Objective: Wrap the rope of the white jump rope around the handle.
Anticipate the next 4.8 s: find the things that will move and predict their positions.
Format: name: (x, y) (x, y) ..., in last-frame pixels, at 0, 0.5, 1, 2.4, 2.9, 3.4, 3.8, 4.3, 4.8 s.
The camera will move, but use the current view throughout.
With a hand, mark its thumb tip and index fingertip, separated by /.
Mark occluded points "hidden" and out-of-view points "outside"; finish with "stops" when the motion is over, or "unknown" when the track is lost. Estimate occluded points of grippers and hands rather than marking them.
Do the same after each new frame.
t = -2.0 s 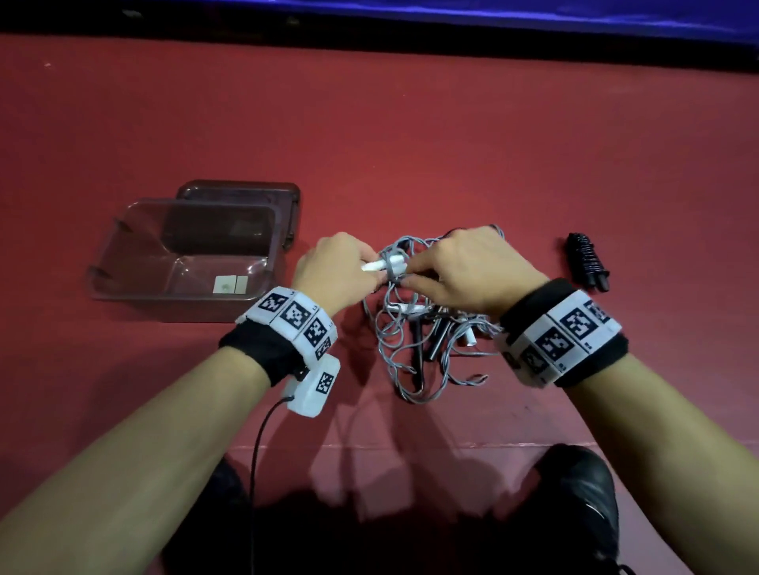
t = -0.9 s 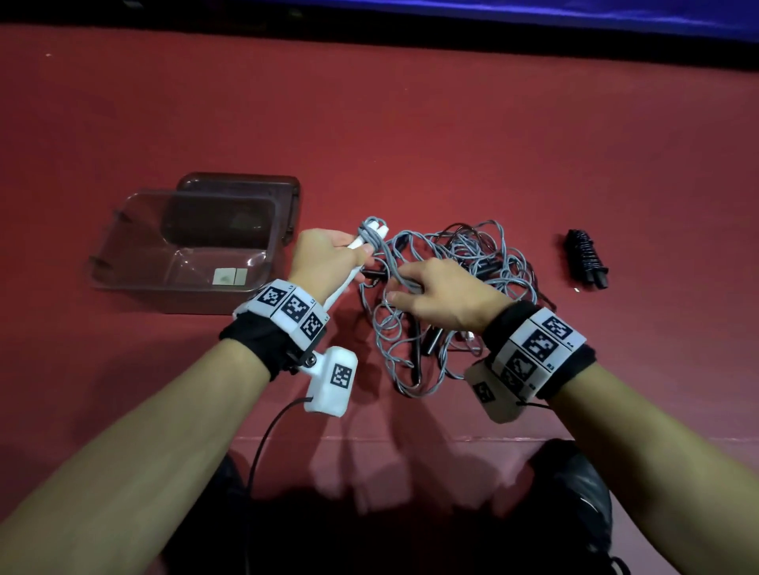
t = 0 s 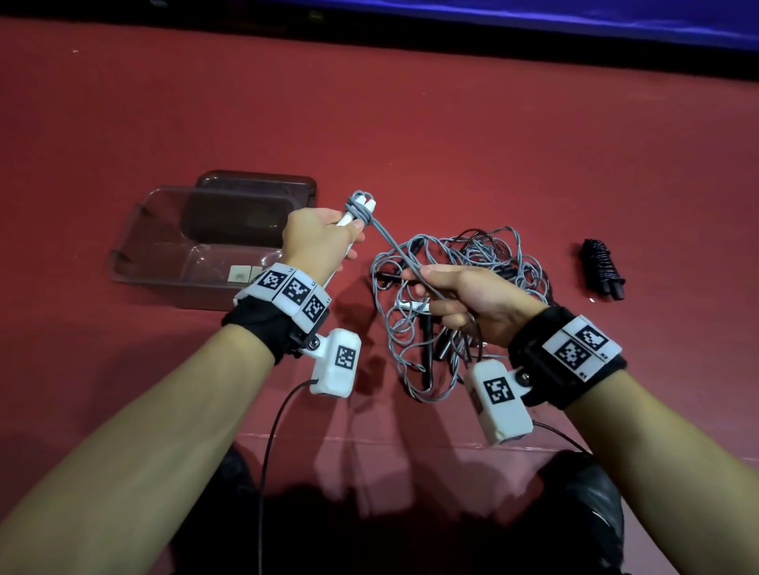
white-handled jump rope with gray cord: (355, 216) (360, 223) (381, 250) (401, 307) (393, 260) (398, 303) (424, 307) (408, 281) (422, 257)
left hand: (356, 222)/(357, 221) (363, 231)/(363, 237) (382, 258)/(375, 254) (418, 287)/(416, 293) (392, 264)/(391, 272) (408, 312)/(402, 293) (420, 312)/(412, 297) (419, 271)/(407, 265) (424, 245)/(417, 244)
right hand: (422, 274)/(406, 278) (431, 305)/(407, 300) (391, 286)/(411, 303) (418, 269)/(422, 304) (407, 295)/(402, 317) (405, 307)/(417, 308) (425, 267)/(423, 279) (438, 240)/(424, 277) (449, 218)/(444, 257)

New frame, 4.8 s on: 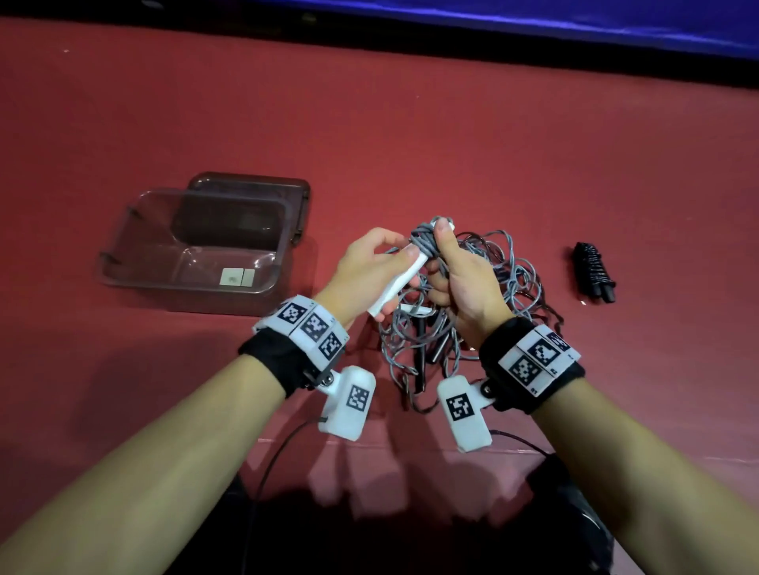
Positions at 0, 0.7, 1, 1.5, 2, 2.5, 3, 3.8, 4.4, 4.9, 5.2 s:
white-handled jump rope with gray cord: (413, 261) (385, 246) (392, 275) (444, 306) (414, 251) (394, 265) (393, 289) (415, 331) (425, 340) (427, 319) (425, 329)
left hand: (415, 249)/(408, 247) (385, 248)/(374, 250) (393, 282)/(382, 272) (432, 308)/(423, 296) (408, 248)/(402, 240) (389, 270)/(373, 260) (398, 292)/(385, 277) (413, 347)/(402, 318) (421, 365)/(406, 315) (425, 338)/(398, 288) (420, 355)/(390, 298)
right hand: (439, 221)/(434, 261) (392, 289)/(388, 308) (406, 283)/(415, 289) (434, 273)/(444, 298) (426, 259)/(418, 286) (399, 304)/(420, 309) (405, 280)/(431, 296) (421, 318)/(419, 311) (416, 318)/(404, 342) (416, 290)/(397, 316) (412, 301)/(398, 329)

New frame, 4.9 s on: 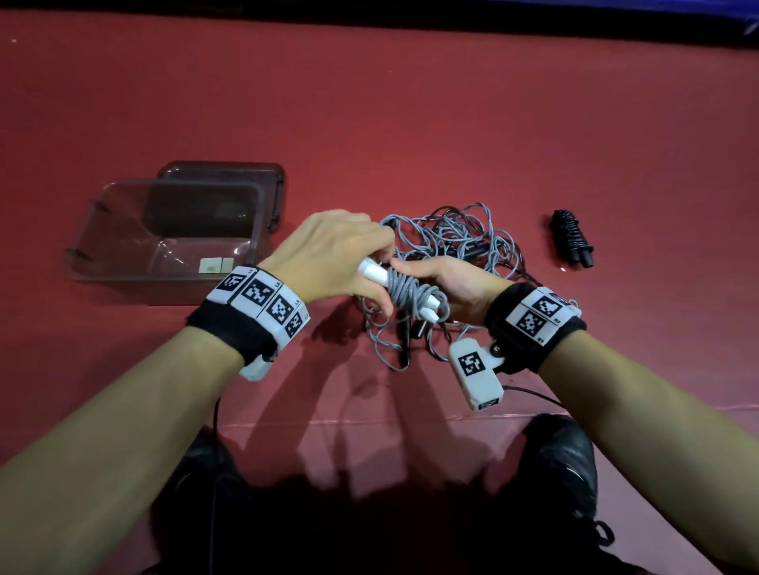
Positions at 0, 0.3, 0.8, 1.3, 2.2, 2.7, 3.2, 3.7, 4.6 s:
white-handled jump rope with gray cord: (403, 290) (401, 300) (396, 290) (392, 235) (369, 236) (363, 246) (366, 242) (389, 243) (370, 241)
left hand: (402, 308)/(373, 261) (397, 326)/(365, 272) (397, 314)/(363, 261) (407, 253)/(389, 235) (370, 233)/(382, 235) (363, 227)/(380, 243) (362, 226)/(384, 240) (389, 222)/(386, 229) (367, 233)/(375, 234)
right hand: (391, 263)/(374, 290) (387, 274)/(375, 302) (375, 268)/(362, 297) (401, 226)/(393, 238) (395, 231)/(400, 233) (384, 250)/(413, 263) (391, 239)/(389, 236) (395, 237)/(401, 237) (392, 241)/(392, 252)

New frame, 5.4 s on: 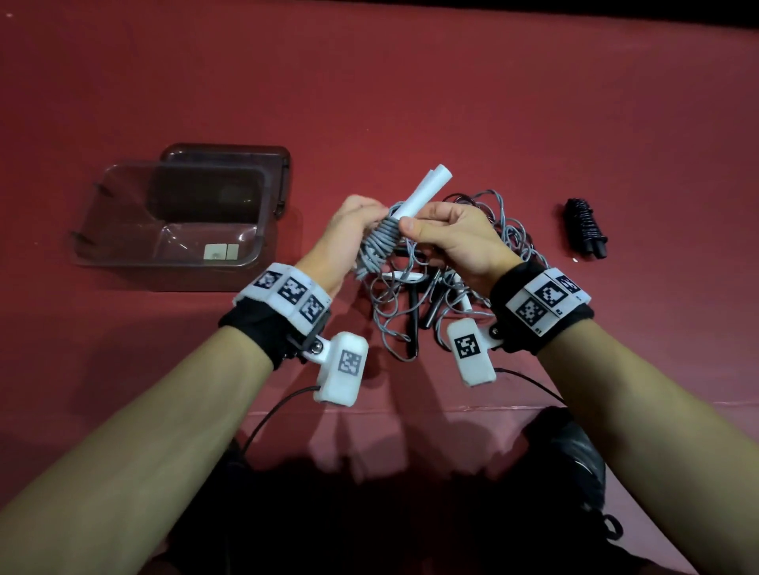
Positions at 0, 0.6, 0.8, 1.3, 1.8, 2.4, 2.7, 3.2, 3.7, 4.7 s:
white-handled jump rope with gray cord: (387, 232) (366, 217) (369, 219) (373, 225) (375, 223) (374, 231) (377, 232) (373, 233) (388, 228) (372, 243)
left hand: (387, 210)/(394, 219) (366, 202)/(371, 211) (366, 206)/(369, 214) (374, 209)/(379, 221) (370, 211)/(375, 214) (371, 209)/(395, 223) (373, 217)/(399, 230) (374, 219)/(386, 236) (395, 212)/(397, 210) (362, 224)/(380, 233)
right hand: (402, 226)/(405, 226) (407, 215)/(419, 204) (404, 212)/(406, 211) (396, 222)/(405, 212) (400, 221)/(397, 232) (403, 226)/(405, 217) (405, 228)/(408, 219) (399, 238)/(390, 215) (395, 206)/(416, 221) (391, 239)/(395, 238)

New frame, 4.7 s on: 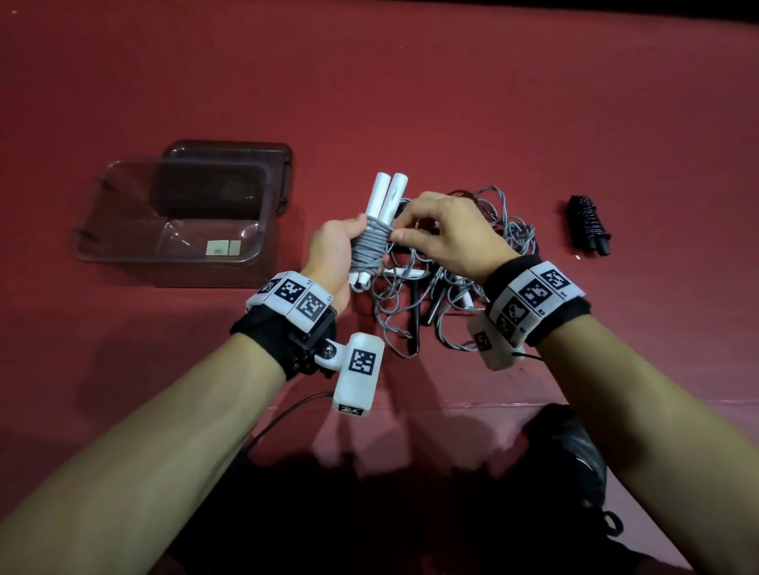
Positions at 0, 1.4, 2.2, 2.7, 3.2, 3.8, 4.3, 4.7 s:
white-handled jump rope with gray cord: (374, 239) (391, 230) (374, 208) (375, 228) (384, 228) (365, 215) (325, 186) (369, 216)
left hand: (363, 220)/(381, 229) (393, 205)/(394, 220) (374, 185)/(368, 198) (371, 211)/(397, 222) (384, 204)/(404, 219) (368, 191)/(368, 201) (325, 156)/(329, 166) (373, 195)/(374, 209)
right hand: (392, 235)/(396, 234) (398, 193)/(407, 226) (403, 209)/(418, 232) (404, 209)/(406, 227) (398, 209)/(396, 219) (406, 221)/(410, 203) (391, 224)/(393, 240) (411, 201)/(408, 226)

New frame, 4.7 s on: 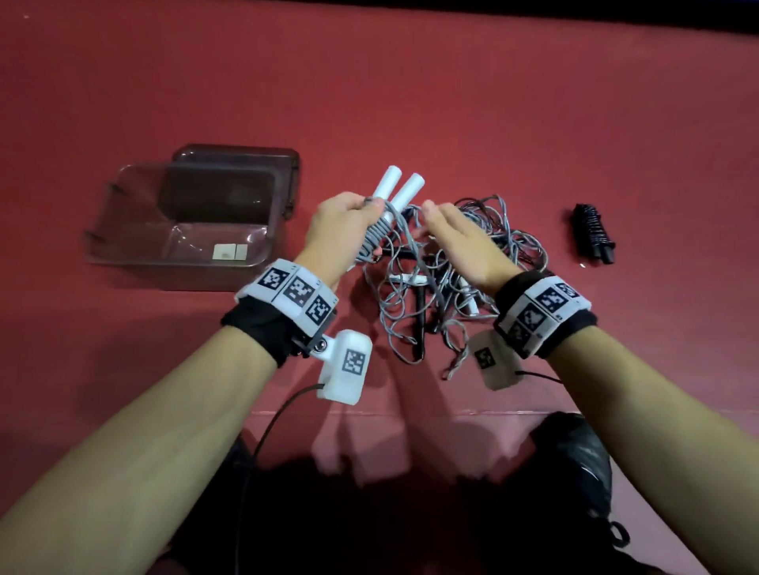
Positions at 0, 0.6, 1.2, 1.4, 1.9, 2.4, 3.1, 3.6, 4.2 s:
white-handled jump rope with gray cord: (378, 223) (381, 221) (382, 226) (373, 228) (374, 242) (401, 234) (377, 226) (372, 230) (375, 234)
left hand: (382, 202)/(383, 216) (378, 201)/(380, 215) (383, 212)/(386, 223) (371, 217)/(378, 226) (378, 220)/(400, 233) (417, 216)/(402, 224) (378, 208)/(376, 215) (374, 203)/(370, 222) (377, 208)/(400, 222)
right hand: (420, 209)/(417, 234) (424, 204)/(424, 207) (401, 227)/(408, 253) (391, 234)/(395, 239) (403, 228)/(409, 234) (416, 209)/(431, 235) (418, 215)/(420, 226) (404, 221)/(406, 220) (409, 210)/(407, 219)

